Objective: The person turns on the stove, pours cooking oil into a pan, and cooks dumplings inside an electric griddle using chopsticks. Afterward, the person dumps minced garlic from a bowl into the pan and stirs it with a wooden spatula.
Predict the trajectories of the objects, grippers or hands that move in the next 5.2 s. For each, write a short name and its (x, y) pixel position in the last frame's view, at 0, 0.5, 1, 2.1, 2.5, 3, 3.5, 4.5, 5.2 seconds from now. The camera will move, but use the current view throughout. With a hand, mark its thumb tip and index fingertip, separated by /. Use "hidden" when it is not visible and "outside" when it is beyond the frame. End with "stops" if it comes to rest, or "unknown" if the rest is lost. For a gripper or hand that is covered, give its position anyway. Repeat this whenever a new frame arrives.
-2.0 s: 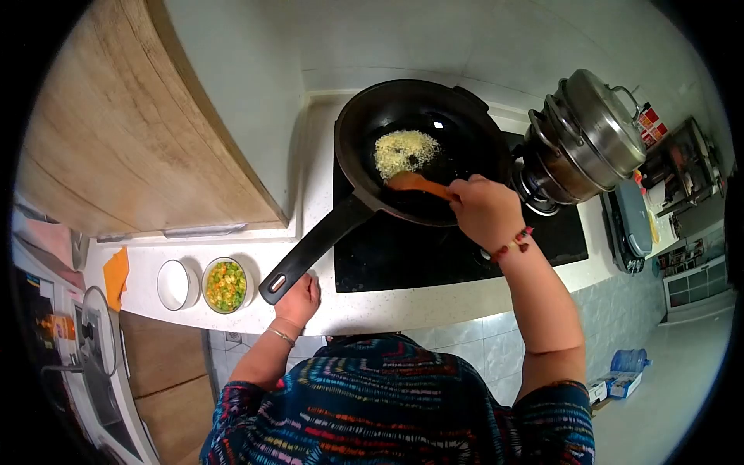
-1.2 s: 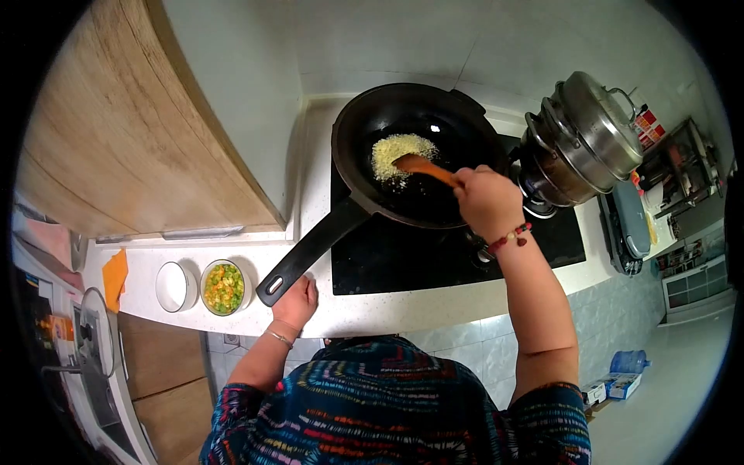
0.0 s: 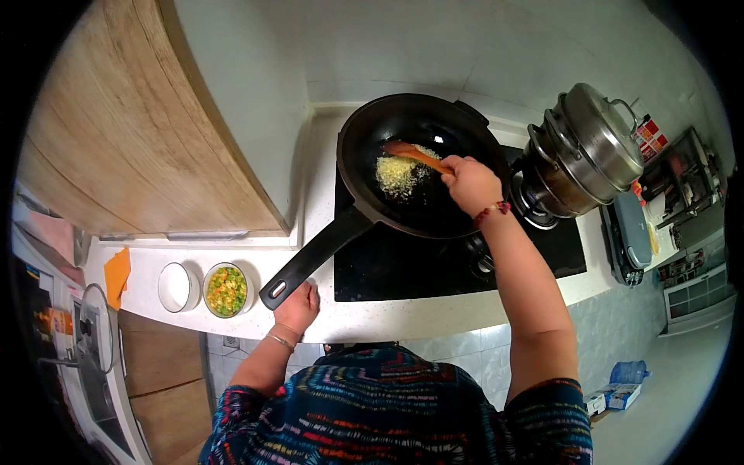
wooden spatula: (423, 158) (435, 170) (433, 159) (443, 165) (454, 176) (431, 180) (477, 169) (436, 148) (424, 193)
right hand: (448, 179)/(446, 170) (459, 186)/(457, 178) (455, 173)/(455, 168) (472, 179)/(470, 171) (490, 188)/(486, 181) (458, 195)/(459, 187) (503, 178)/(500, 169) (455, 162)/(453, 160) (453, 207)/(452, 202)

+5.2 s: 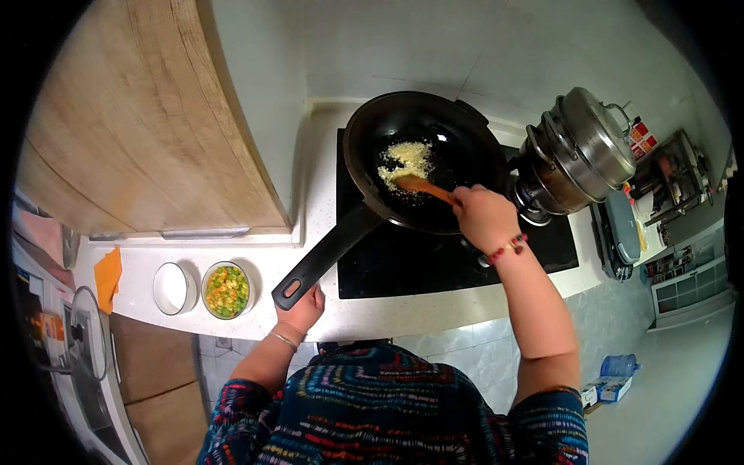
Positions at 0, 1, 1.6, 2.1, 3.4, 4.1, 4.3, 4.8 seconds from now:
wooden spatula: (432, 189) (441, 150) (442, 180) (503, 185) (493, 193) (443, 177) (444, 181) (451, 152)
left hand: (318, 288)/(312, 292) (317, 288)/(312, 292) (319, 292)/(314, 295) (318, 295)/(313, 299) (353, 305)/(349, 307) (324, 293)/(318, 295) stops
right hand: (461, 203)/(459, 199) (452, 165)/(450, 162) (468, 203)/(463, 195) (523, 215)/(515, 201) (517, 207)/(512, 202) (471, 196)/(469, 190) (473, 198)/(471, 192) (468, 167)/(466, 167)

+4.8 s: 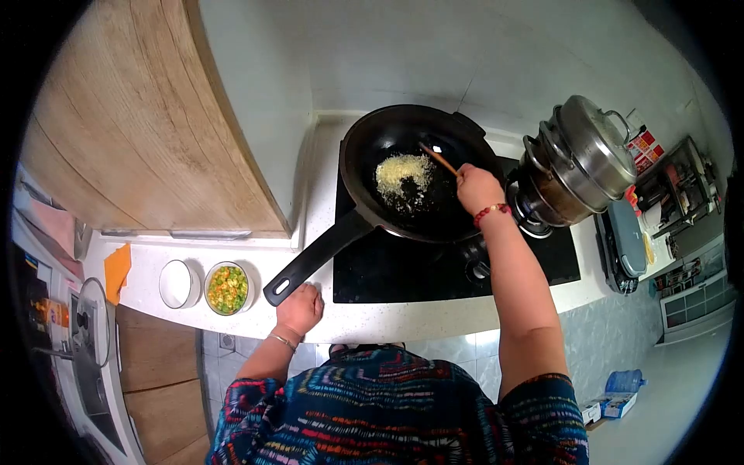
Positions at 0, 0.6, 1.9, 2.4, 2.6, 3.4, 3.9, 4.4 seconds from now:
wooden spatula: (443, 163) (433, 187) (419, 173) (423, 196) (420, 177) (448, 206) (437, 170) (417, 189)
bowl of chopped green and orange vegetables: (228, 288) (228, 288) (228, 288) (228, 289) (227, 288) (226, 289) (257, 285) (266, 282)
left hand: (319, 295)/(314, 298) (317, 295)/(313, 296) (236, 306)/(243, 308) (215, 305)/(224, 304) (214, 306)/(220, 309) (221, 309)/(229, 304) (250, 308)/(259, 301) (255, 301)/(264, 301)
right hand: (459, 178)/(459, 178) (458, 200)/(456, 194) (440, 189)/(437, 186) (455, 210)/(450, 202) (450, 194)/(447, 184) (474, 213)/(470, 210) (454, 188)/(452, 183) (446, 205)/(441, 200)

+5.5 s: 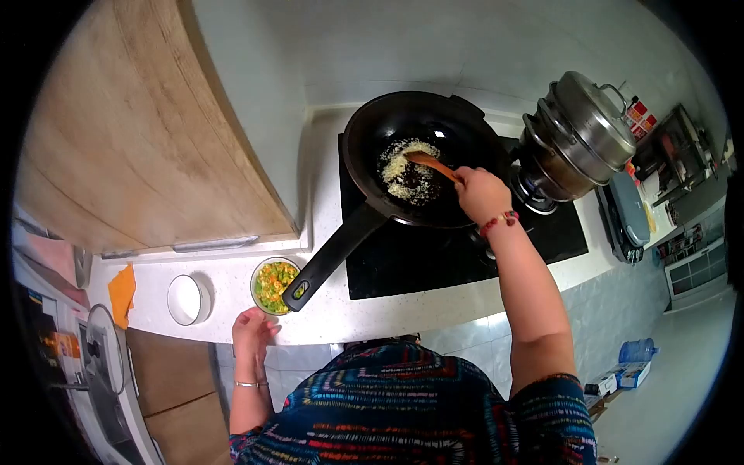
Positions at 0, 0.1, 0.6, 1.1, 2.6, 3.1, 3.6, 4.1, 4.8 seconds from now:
wooden spatula: (438, 166) (435, 171) (462, 197) (588, 261) hidden hidden hidden hidden hidden
left hand: (259, 311)/(260, 312) (255, 314)/(253, 316) (324, 339)/(311, 346) (552, 340)/(557, 332) (631, 262)/(631, 269) (631, 263)/(632, 268) (631, 265)/(632, 268) (620, 275)/(617, 277) (609, 310)/(607, 312)
right hand: (459, 186)/(458, 183) (459, 188)/(457, 184) (470, 243)/(470, 216) (581, 357)/(578, 326) (655, 291)/(655, 285) (658, 267)/(658, 260) (654, 256)/(654, 248) (660, 229)/(659, 223) (640, 275)/(636, 278)

